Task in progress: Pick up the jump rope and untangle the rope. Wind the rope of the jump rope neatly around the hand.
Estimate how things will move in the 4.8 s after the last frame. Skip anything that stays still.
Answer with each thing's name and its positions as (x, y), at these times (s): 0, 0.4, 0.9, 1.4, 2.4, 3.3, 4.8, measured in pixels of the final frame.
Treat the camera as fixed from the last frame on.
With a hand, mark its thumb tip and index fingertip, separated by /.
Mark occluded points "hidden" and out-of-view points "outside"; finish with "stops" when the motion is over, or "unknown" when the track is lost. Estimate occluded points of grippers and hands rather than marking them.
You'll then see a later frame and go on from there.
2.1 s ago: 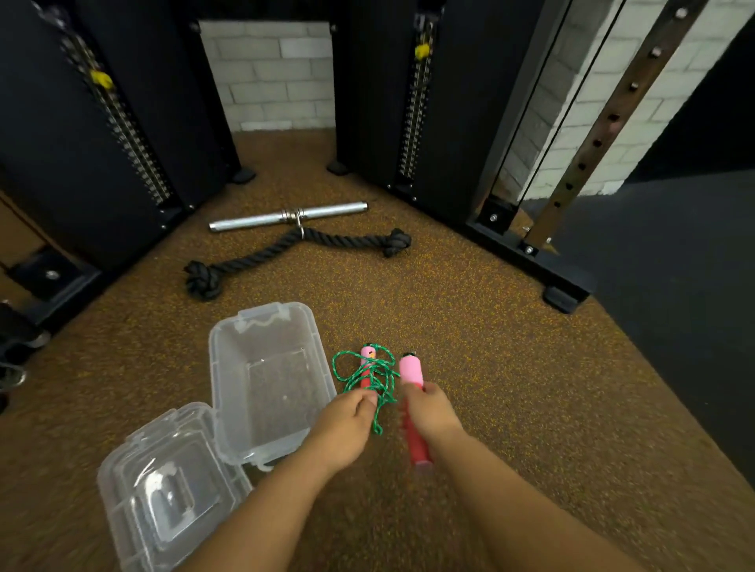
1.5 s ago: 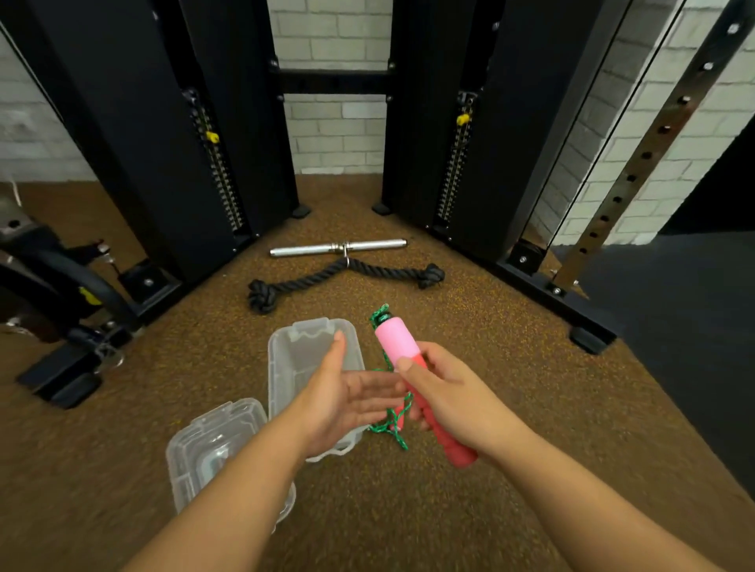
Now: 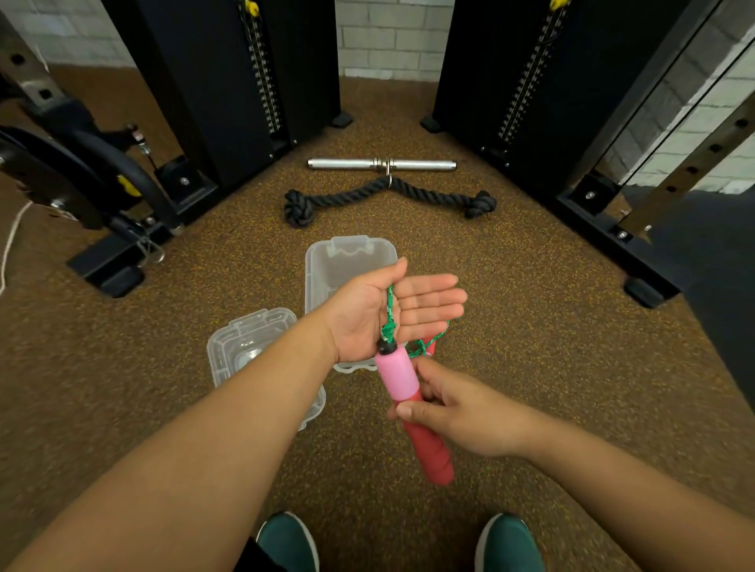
green jump rope with pink and red handles: (398, 363) (394, 355) (373, 341) (352, 324) (376, 342) (380, 327) (325, 305)
left hand: (411, 265)/(460, 290) (421, 266)/(468, 288) (399, 272)/(441, 262) (316, 200)/(403, 257) (415, 274)/(436, 310) (363, 238)/(414, 279) (346, 223)/(346, 254)
right hand: (389, 410)/(393, 388) (412, 389)/(407, 325) (410, 314)/(393, 326) (386, 346)/(395, 354) (422, 271)/(421, 299) (401, 315)/(409, 346) (464, 317)/(470, 310)

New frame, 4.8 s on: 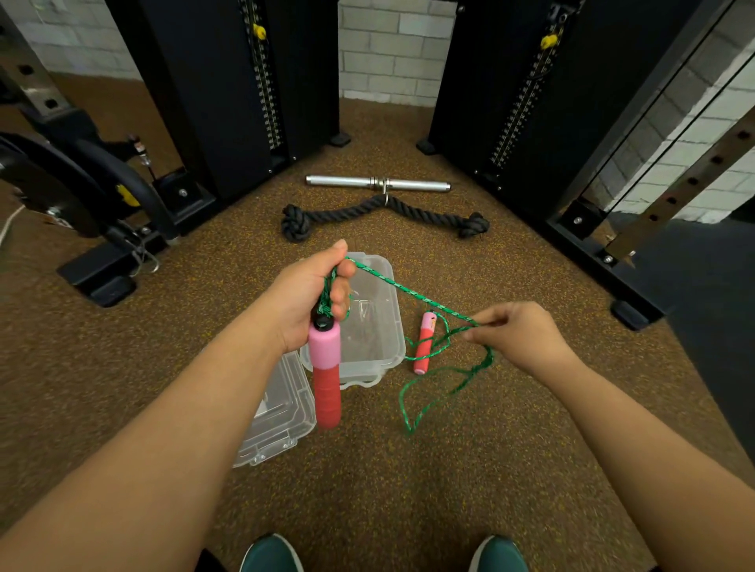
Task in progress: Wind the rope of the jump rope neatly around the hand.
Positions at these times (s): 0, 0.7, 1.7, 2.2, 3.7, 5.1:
green jump rope with pink and red handles: (326, 321) (347, 346) (386, 357) (345, 322) (319, 313) (381, 311)
left hand: (350, 242)/(350, 272) (398, 285)/(394, 321) (404, 266)/(448, 349) (377, 248)/(382, 284) (354, 240)/(352, 271) (369, 234)/(414, 264)
right hand: (461, 336)/(467, 329) (427, 306)/(414, 318) (425, 279)/(426, 307) (446, 291)/(427, 307) (484, 275)/(481, 299) (396, 346)/(410, 353)

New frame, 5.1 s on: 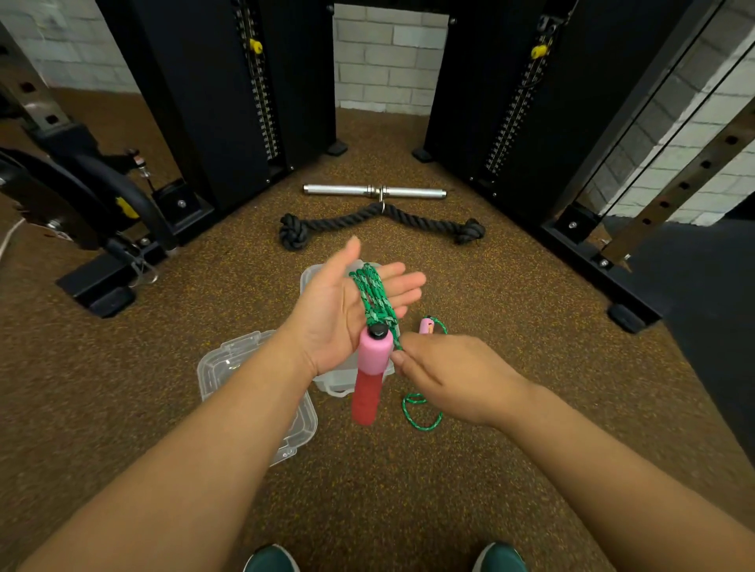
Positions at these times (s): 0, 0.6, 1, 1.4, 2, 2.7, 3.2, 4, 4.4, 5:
green jump rope with pink and red handles: (376, 318) (365, 354) (335, 323) (299, 301) (302, 303) (326, 347) (347, 308) (316, 324) (294, 306) (340, 346)
left hand: (363, 243)/(408, 271) (417, 301)/(435, 344) (366, 246)/(362, 276) (302, 224)/(302, 242) (311, 229)/(309, 249) (386, 284)/(369, 312) (327, 228)/(399, 269) (377, 256)/(352, 286) (316, 231)/(304, 256) (393, 288)/(385, 319)
right hand: (391, 353)/(406, 360) (434, 280)/(433, 306) (446, 287)/(444, 314) (474, 292)/(453, 299) (487, 278)/(477, 282) (436, 289)/(427, 310) (370, 353)/(381, 357) (450, 272)/(457, 304) (503, 263)/(512, 292) (416, 314)/(406, 340)

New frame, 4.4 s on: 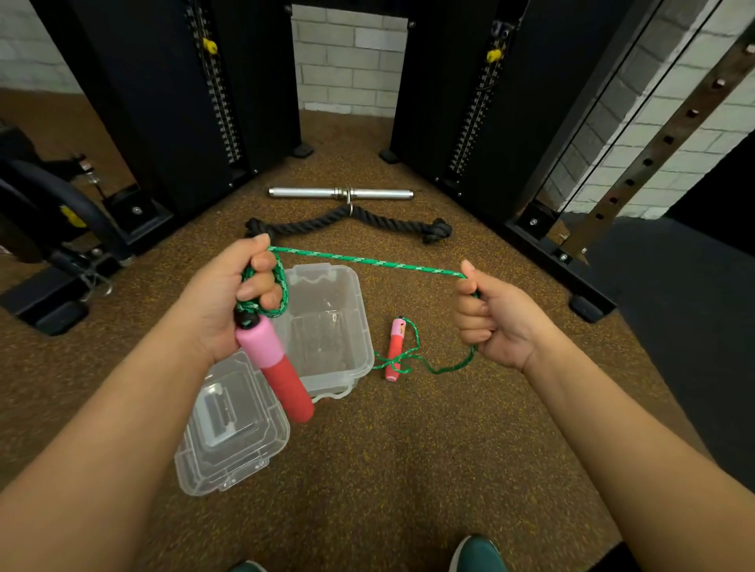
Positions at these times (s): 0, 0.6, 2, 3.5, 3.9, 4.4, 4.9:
green jump rope with pink and red handles: (251, 314) (301, 352) (283, 329) (310, 336) (332, 315) (342, 353) (309, 340)
left hand: (272, 236)/(258, 262) (353, 291)/(345, 323) (315, 245)/(307, 285) (336, 252)/(338, 290) (318, 259)/(367, 271) (344, 266)/(391, 367) (353, 257)/(347, 318)
right hand: (461, 261)/(470, 290) (378, 315)/(368, 342) (415, 270)/(422, 302) (402, 303)/(400, 332) (351, 360)/(372, 370) (414, 242)/(404, 280) (389, 291)/(387, 324)

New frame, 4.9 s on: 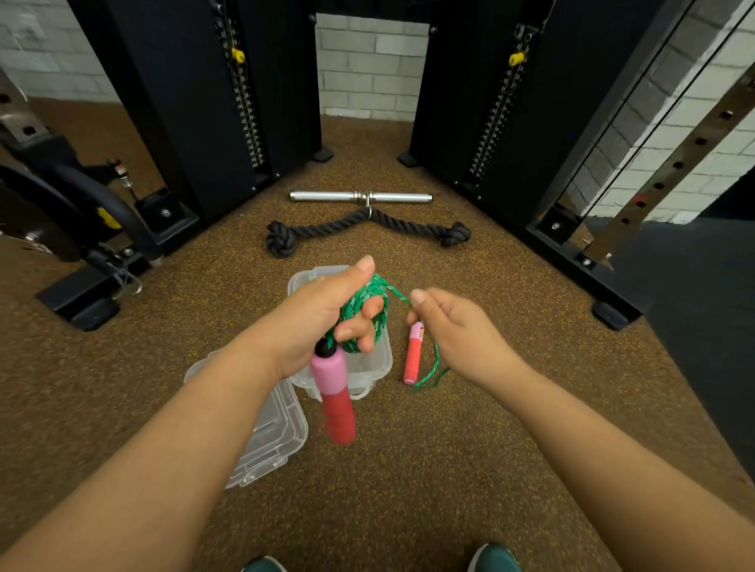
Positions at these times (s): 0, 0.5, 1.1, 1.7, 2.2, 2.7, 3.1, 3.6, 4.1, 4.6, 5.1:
green jump rope with pink and red handles: (334, 340) (344, 318) (330, 304) (363, 347) (319, 328) (281, 297) (285, 290) (361, 341) (292, 308) (285, 296) (295, 288)
left hand: (378, 259)/(372, 319) (354, 257)/(388, 270) (338, 258)/(355, 253) (366, 261)/(418, 337) (346, 242)/(356, 282) (260, 213)/(276, 240) (239, 232)/(305, 241) (394, 270)/(412, 336) (301, 219)/(303, 253) (270, 205)/(280, 234) (286, 224)/(319, 228)
right hand: (412, 293)/(409, 326) (385, 339)/(383, 361) (365, 357)/(371, 375) (387, 296)/(398, 323) (417, 285)/(411, 317) (436, 294)/(425, 322) (343, 387)/(351, 399) (402, 283)/(405, 320) (419, 305)/(404, 322) (437, 294)/(417, 308) (365, 360)/(361, 386)

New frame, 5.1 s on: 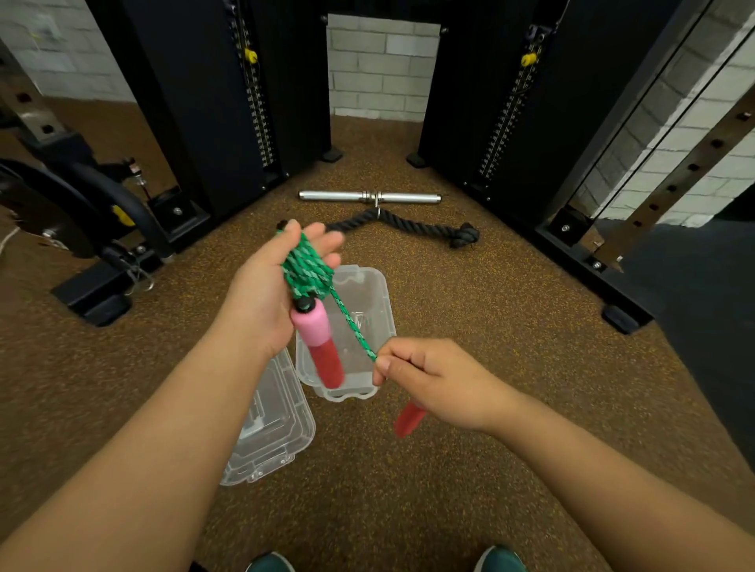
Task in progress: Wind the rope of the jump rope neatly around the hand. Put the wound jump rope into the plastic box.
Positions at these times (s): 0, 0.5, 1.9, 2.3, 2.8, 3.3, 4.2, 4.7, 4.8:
green jump rope with pink and red handles: (309, 287) (382, 340) (382, 288) (411, 330) (386, 362) (395, 351) (362, 310) (347, 282) (345, 285)
left hand: (300, 223)/(333, 227) (400, 266)/(421, 340) (398, 282)/(420, 281) (426, 255)/(424, 346) (422, 297)/(389, 334) (414, 346)/(421, 327) (345, 287)/(349, 287) (342, 266)/(345, 267) (342, 269)/(344, 271)
right hand: (377, 359)/(373, 385) (417, 288)/(424, 325) (378, 356)/(402, 370) (439, 272)/(437, 298) (392, 362)/(375, 334) (411, 339)/(406, 328) (370, 383)/(363, 352) (344, 333)/(365, 284) (340, 332)/(364, 287)

